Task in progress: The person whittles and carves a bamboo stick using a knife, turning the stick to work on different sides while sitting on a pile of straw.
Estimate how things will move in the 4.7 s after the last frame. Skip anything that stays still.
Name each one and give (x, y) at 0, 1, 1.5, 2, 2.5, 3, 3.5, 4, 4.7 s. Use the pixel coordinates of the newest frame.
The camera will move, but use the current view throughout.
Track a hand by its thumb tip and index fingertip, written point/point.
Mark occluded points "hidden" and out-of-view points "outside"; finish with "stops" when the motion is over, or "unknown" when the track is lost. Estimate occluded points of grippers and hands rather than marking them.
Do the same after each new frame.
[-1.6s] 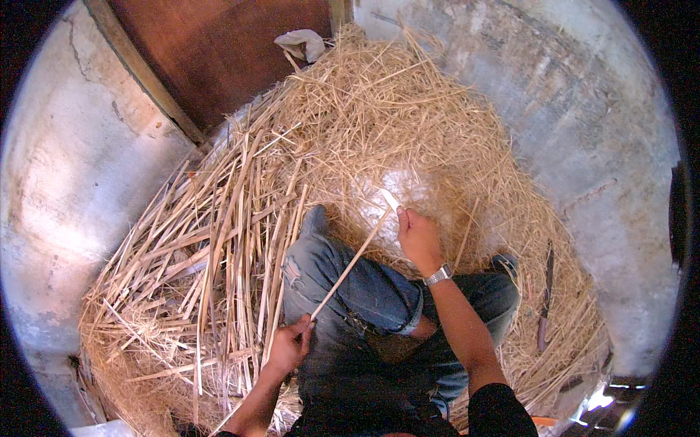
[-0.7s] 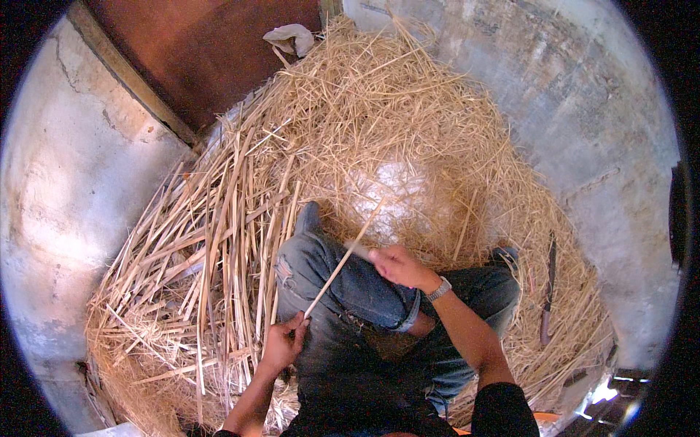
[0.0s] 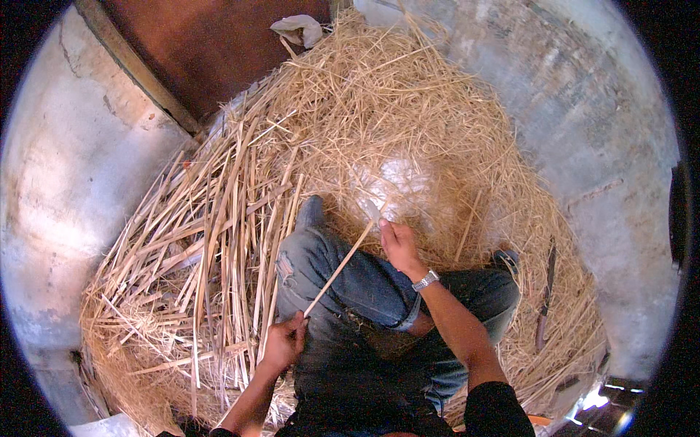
thin bamboo stick: (306, 314) (311, 312) (313, 323) (328, 356) (329, 365) (347, 294) (344, 290) (345, 294) (341, 295)
small pink-handled knife: (382, 221) (405, 212) (407, 222) (392, 313) (437, 286) (417, 239) (394, 260) (445, 238) (392, 251)
left hand: (304, 323)/(303, 318) (305, 325)/(309, 315) (306, 333)/(307, 324) (352, 348)/(359, 325) (375, 329)/(387, 311) (392, 252)/(398, 252) (385, 256)/(387, 264) (389, 260)/(395, 252) (385, 252)/(391, 254)
right hand: (383, 222)/(384, 239) (387, 221)/(393, 228) (387, 225)/(392, 225) (371, 320)/(366, 314) (440, 290)/(419, 295) (419, 243)/(413, 247) (393, 257)/(401, 265) (447, 231)/(445, 240) (394, 248)/(402, 252)

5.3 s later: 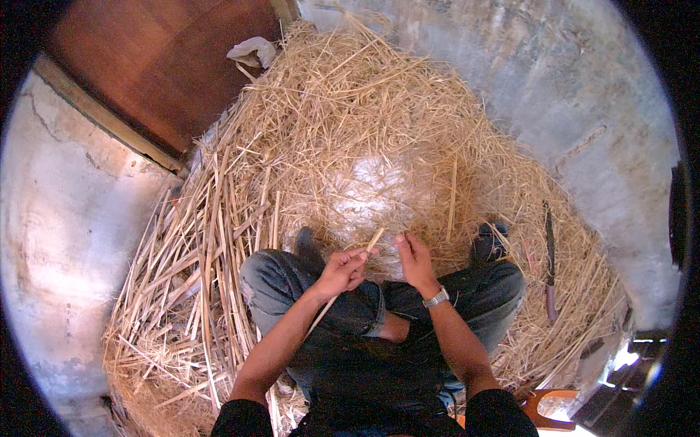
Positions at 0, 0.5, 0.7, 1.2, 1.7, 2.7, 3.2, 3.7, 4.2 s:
thin bamboo stick: (331, 300) (333, 301) (333, 302) (334, 307) (333, 304) (332, 303) (340, 305) (328, 310) (249, 312)
small pink-handled knife: (404, 239) (399, 240) (393, 240) (382, 248) (390, 239) (402, 255) (408, 245) (459, 225) (488, 223)
left hand: (365, 256)/(376, 254) (371, 261)/(375, 249) (370, 262)/(375, 251) (374, 264)/(380, 253) (373, 267)/(380, 259) (374, 263)/(375, 247) (373, 270)/(381, 272) (316, 323)/(323, 320) (232, 323)/(237, 325)
right hand: (400, 239)/(397, 236) (399, 241)/(398, 249) (395, 242)/(393, 253) (383, 250)/(382, 257) (393, 242)/(391, 248) (395, 270)/(395, 270) (388, 251)/(392, 250) (447, 212)/(449, 219) (487, 204)/(486, 210)

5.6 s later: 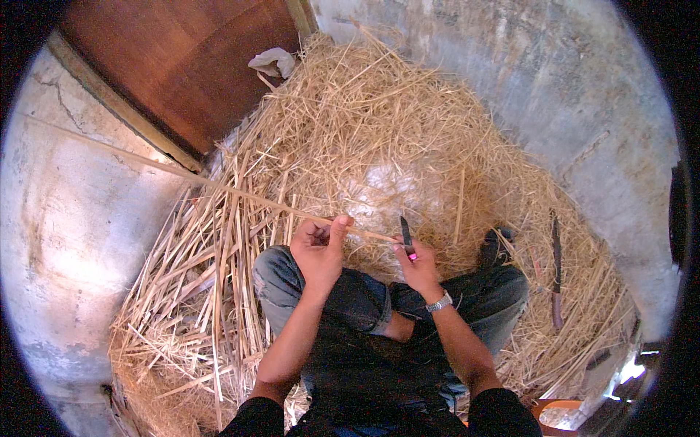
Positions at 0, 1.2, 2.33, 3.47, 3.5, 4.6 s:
thin bamboo stick: (257, 199) (313, 91) (335, 78) (352, 78) (346, 78) (337, 80)
long dark machete: (557, 272) (555, 274) (408, 241) (405, 232) (413, 225) (457, 182)
left hand: (338, 219)/(336, 220) (295, 91)/(329, 118) (318, 82)/(343, 115) (338, 81)/(354, 114) (334, 81)/(351, 113) (327, 80)/(341, 109)
right hand: (395, 250)/(397, 238) (550, 297)/(560, 297) (447, 264)/(436, 264) (422, 273)/(412, 273) (425, 271)/(415, 271) (433, 251)/(425, 239)

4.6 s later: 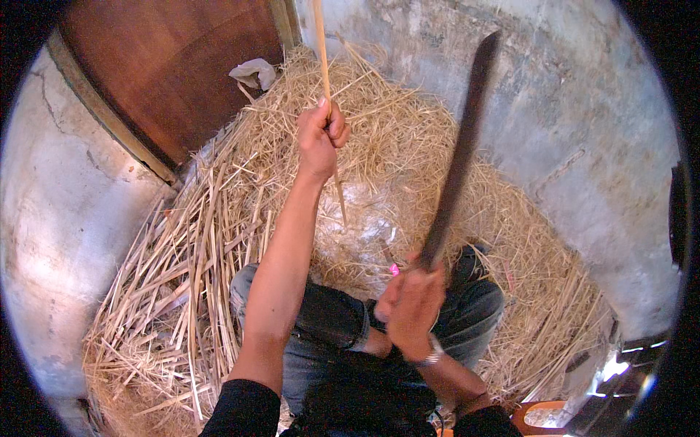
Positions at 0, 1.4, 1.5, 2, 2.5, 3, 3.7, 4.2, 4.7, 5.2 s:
thin bamboo stick: (327, 98) (293, 92) (296, 90) (289, 91) (271, 99) (212, 140) (298, 280) (336, 269) (353, 261) (354, 256)
small pink-handled knife: (392, 264) (392, 264) (392, 264) (392, 264) (392, 264) (392, 264) hidden hidden (402, 263) (419, 251)
long dark machete: (446, 208) (374, 236) (384, 227) (370, 265) (366, 273) (523, 253) (520, 281) stops
left hand: (316, 98)/(328, 128) (287, 88)/(304, 116) (293, 87)/(309, 116) (286, 91)/(301, 118) (265, 97)/(285, 122) (206, 140)/(228, 161) (224, 309)/(263, 296) (331, 275)/(331, 258) (360, 262)/(366, 256) (357, 257)/(364, 246)
right hand: (417, 271)/(407, 259) (378, 283)/(379, 285) (377, 286)/(378, 284) (368, 298)/(374, 298) (372, 296)/(371, 305) (507, 281)/(520, 273) (389, 240)/(381, 236) (366, 237)/(360, 234) (407, 277)/(409, 262) (418, 266)/(418, 258)

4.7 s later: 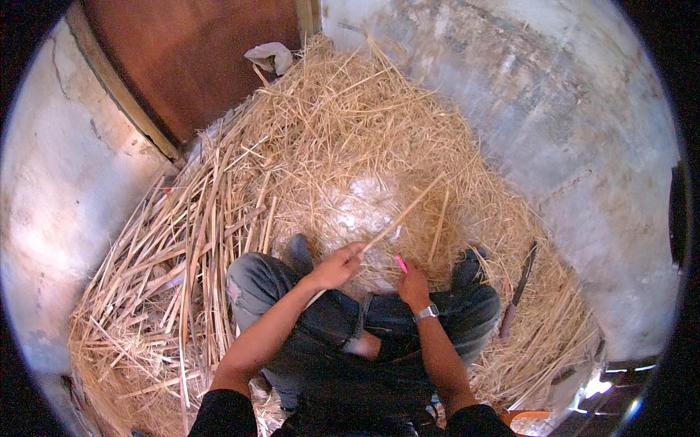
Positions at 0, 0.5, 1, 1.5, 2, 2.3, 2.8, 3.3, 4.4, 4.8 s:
thin bamboo stick: (355, 256) (357, 250) (355, 251) (357, 242) (366, 260) (362, 256) (348, 243) (354, 264) (344, 267) (356, 264)
small pink-handled knife: (400, 261) (420, 251) (372, 262) (382, 243) (453, 212) (436, 234) (376, 242) (432, 238) (373, 267) (478, 205)
left hand: (363, 257)/(368, 252) (360, 252)/(367, 241) (356, 254)/(366, 247) (354, 248)/(365, 242) (359, 263)/(373, 257) (360, 258)/(373, 254) (349, 249)/(357, 245) (351, 268)/(366, 262) (352, 268)/(361, 267) (356, 272)/(365, 259)
right hand: (404, 275)/(408, 261) (419, 265)/(419, 258) (374, 268)/(383, 271) (380, 248)/(391, 250) (443, 210)/(450, 213) (429, 229)/(433, 238) (373, 241)/(385, 248) (424, 237)/(428, 238) (363, 268)/(377, 276) (475, 206)/(476, 220)

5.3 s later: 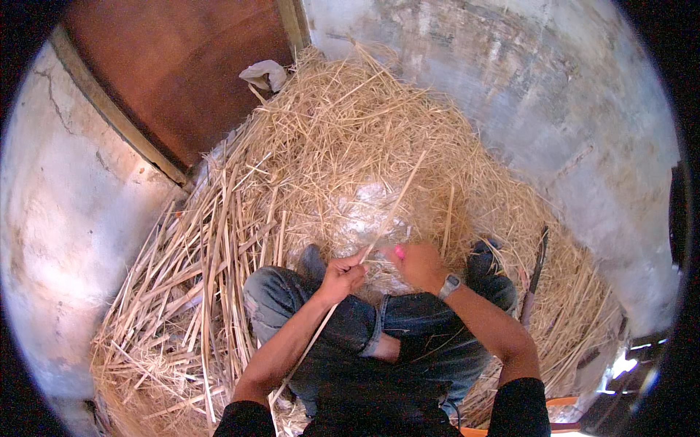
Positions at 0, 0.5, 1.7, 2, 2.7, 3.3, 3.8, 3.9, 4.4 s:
thin bamboo stick: (354, 273) (355, 275) (355, 270) (357, 274) (368, 268) (376, 277) (376, 273) stops
small pink-handled knife: (397, 252) (397, 255) (386, 230) (412, 232) (479, 192) (422, 243) (391, 266) (392, 260) (402, 248)
left hand: (366, 269)/(372, 255) (360, 278)/(366, 261) (363, 260)/(372, 249) (363, 268)/(370, 250) (366, 274)/(375, 257) (378, 281)/(385, 274) (378, 278)/(385, 268) stops
right hand: (391, 249)/(405, 258) (401, 246)/(413, 250) (377, 242)/(402, 232) (403, 232)/(417, 237) (473, 187)/(476, 200) (425, 246)/(422, 252) (393, 264)/(398, 270) (393, 259)/(398, 268) (403, 249)/(406, 260)

